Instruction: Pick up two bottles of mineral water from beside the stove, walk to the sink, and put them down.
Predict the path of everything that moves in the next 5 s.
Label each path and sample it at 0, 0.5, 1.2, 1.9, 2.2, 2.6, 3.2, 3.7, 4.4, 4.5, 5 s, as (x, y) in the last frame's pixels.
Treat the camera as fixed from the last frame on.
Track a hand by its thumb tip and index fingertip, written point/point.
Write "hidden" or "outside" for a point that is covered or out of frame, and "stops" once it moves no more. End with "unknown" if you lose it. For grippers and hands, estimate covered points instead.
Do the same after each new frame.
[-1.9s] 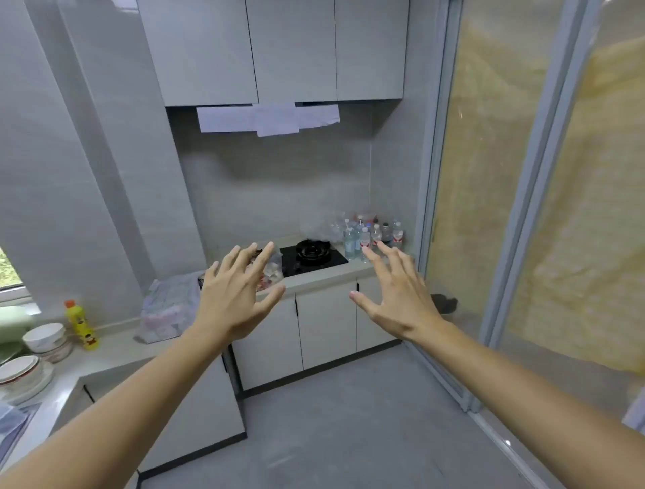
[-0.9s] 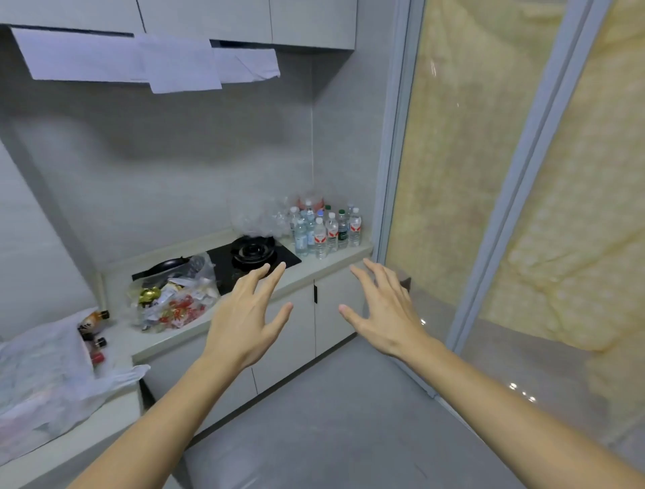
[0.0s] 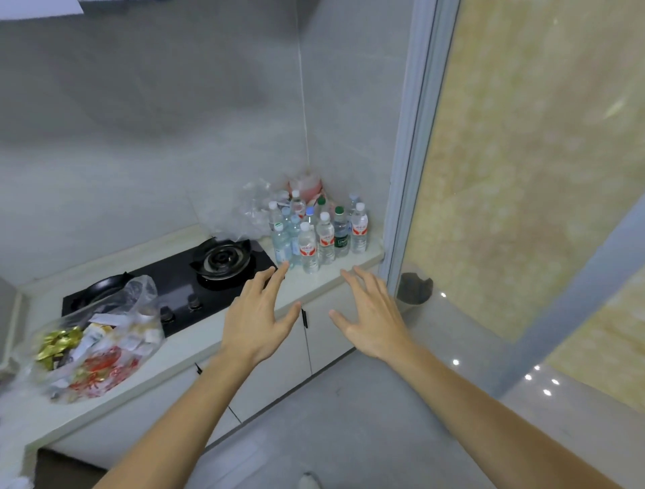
clear water bottle with white cap and red label: (308, 248) (308, 248) (308, 248) (309, 249) (307, 250) (304, 252) (275, 269) (170, 320) outside outside hidden
clear water bottle with white cap and red label: (326, 239) (326, 239) (326, 239) (323, 238) (322, 241) (320, 240) (294, 239) (194, 274) outside outside hidden
left hand: (299, 300)/(283, 261) (306, 248)/(296, 226) (312, 236)/(305, 220) (318, 250)/(307, 233) (320, 247)/(304, 240) (316, 245)/(303, 243) (286, 257)/(272, 256) (169, 299)/(149, 304) outside outside unknown
right hand: (331, 310)/(345, 266) (329, 244)/(336, 218) (324, 233)/(324, 212) (324, 241)/(323, 226) (321, 244)/(319, 227) (319, 243)/(315, 225) (294, 237)/(286, 221) (185, 270)/(176, 258) outside outside unknown

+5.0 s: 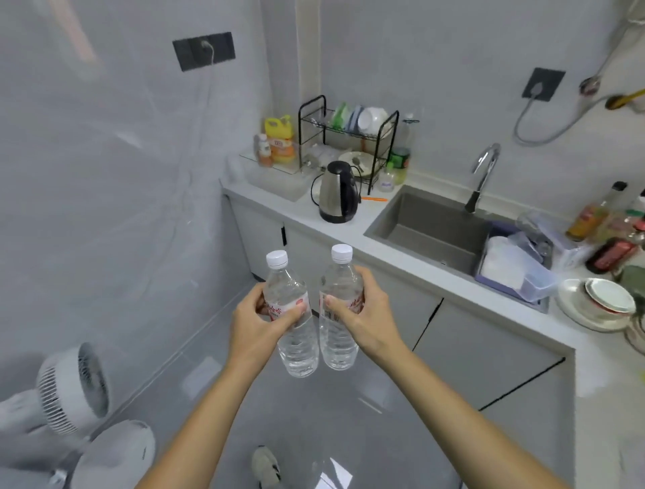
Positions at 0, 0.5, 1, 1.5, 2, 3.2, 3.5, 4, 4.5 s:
clear water bottle with white cap and red label: (290, 316) (231, 201) (240, 150) (256, 117) (277, 135) (293, 150) stops
clear water bottle with white cap and red label: (341, 309) (265, 196) (266, 149) (277, 122) (291, 137) (302, 150) (304, 153) stops
left hand: (304, 309)/(290, 291) (243, 198)/(233, 188) (249, 148)/(241, 142) (263, 114)/(255, 112) (282, 134)/(278, 130) (295, 147)/(299, 140) (294, 144)/(302, 140) (294, 145)/(298, 139) (299, 142)/(298, 136)
right hand: (327, 299)/(341, 271) (256, 188)/(265, 174) (259, 141)/(269, 132) (270, 117)/(279, 110) (285, 135)/(297, 131) (303, 146)/(308, 141) (307, 146)/(310, 142) stops

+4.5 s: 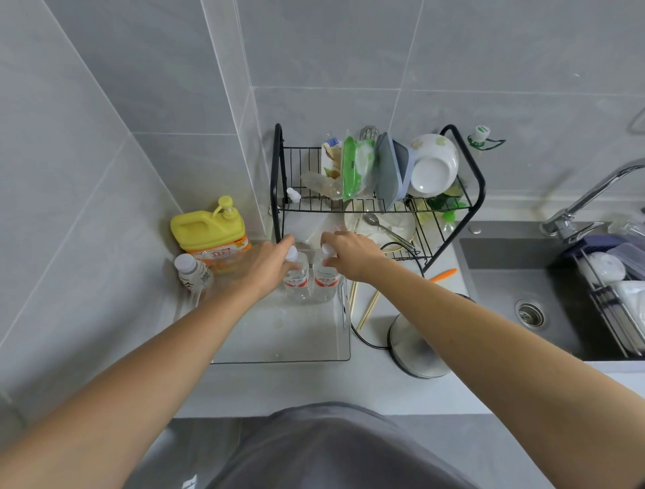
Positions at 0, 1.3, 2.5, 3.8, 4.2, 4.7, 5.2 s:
left hand: (299, 263)/(287, 248) (306, 260)/(291, 237) outside unknown
right hand: (324, 260)/(326, 244) (317, 259)/(326, 236) outside unknown

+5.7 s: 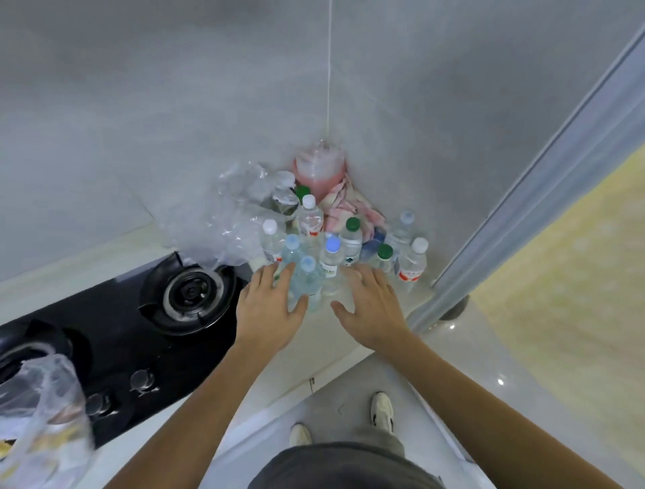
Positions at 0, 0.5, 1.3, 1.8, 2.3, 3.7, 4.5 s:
pale blue water bottle with green-and-white cap: (284, 296) (284, 297) (271, 303) (213, 365) outside hidden hidden
pale blue water bottle with light blue cap: (307, 282) (305, 280) (311, 290) (264, 309) outside hidden hidden
left hand: (304, 297)/(289, 267) (296, 306)/(281, 284) (285, 305)/(268, 287) (221, 361)/(200, 353) outside unknown
right hand: (334, 303)/(343, 268) (305, 292)/(303, 259) (304, 301)/(312, 273) (254, 314)/(253, 274) outside unknown

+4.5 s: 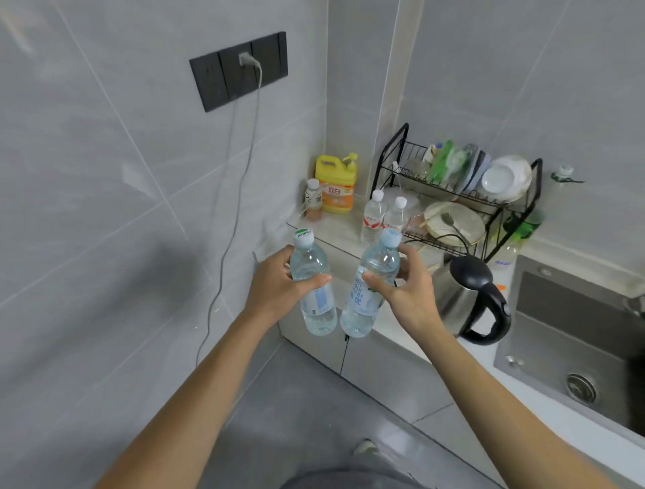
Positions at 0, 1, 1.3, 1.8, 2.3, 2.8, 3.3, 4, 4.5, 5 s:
pale blue water bottle with green-and-white cap: (313, 283) (353, 198) (354, 214) (363, 216) (360, 212) (362, 208) (363, 211) (361, 207) (359, 210) (355, 209)
pale blue water bottle with light blue cap: (371, 284) (383, 217) (379, 229) stops
left hand: (328, 277)/(314, 261) (365, 214)/(357, 205) (366, 229)/(363, 216) (370, 233)/(371, 219) (367, 224)/(375, 214) (371, 221)/(369, 210) (371, 223)/(373, 212) (373, 219)/(371, 207) (368, 220)/(372, 214) (361, 213)/(365, 208)
right hand: (363, 275)/(386, 250) (374, 217)/(394, 202) (370, 230)/(389, 219) (373, 237)/(389, 222) (379, 220)/(393, 215) (387, 220)/(396, 216) (388, 222)/(394, 216) stops

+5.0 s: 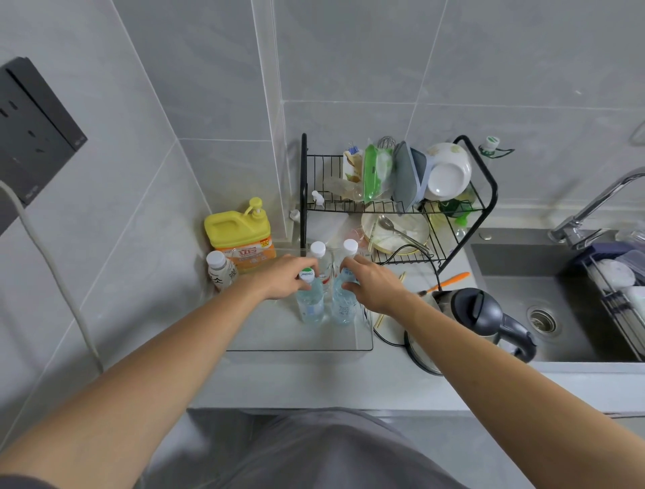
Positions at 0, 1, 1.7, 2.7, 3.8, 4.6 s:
pale blue water bottle with green-and-white cap: (310, 296) (323, 297) (323, 297) (335, 284) hidden hidden
left hand: (310, 285)/(313, 277) (335, 285)/(318, 273) (330, 288)/(323, 273) (466, 272)/(464, 228) unknown
right hand: (344, 284)/(347, 271) (348, 284)/(347, 270) (350, 284)/(350, 269) (491, 287)/(510, 260) unknown

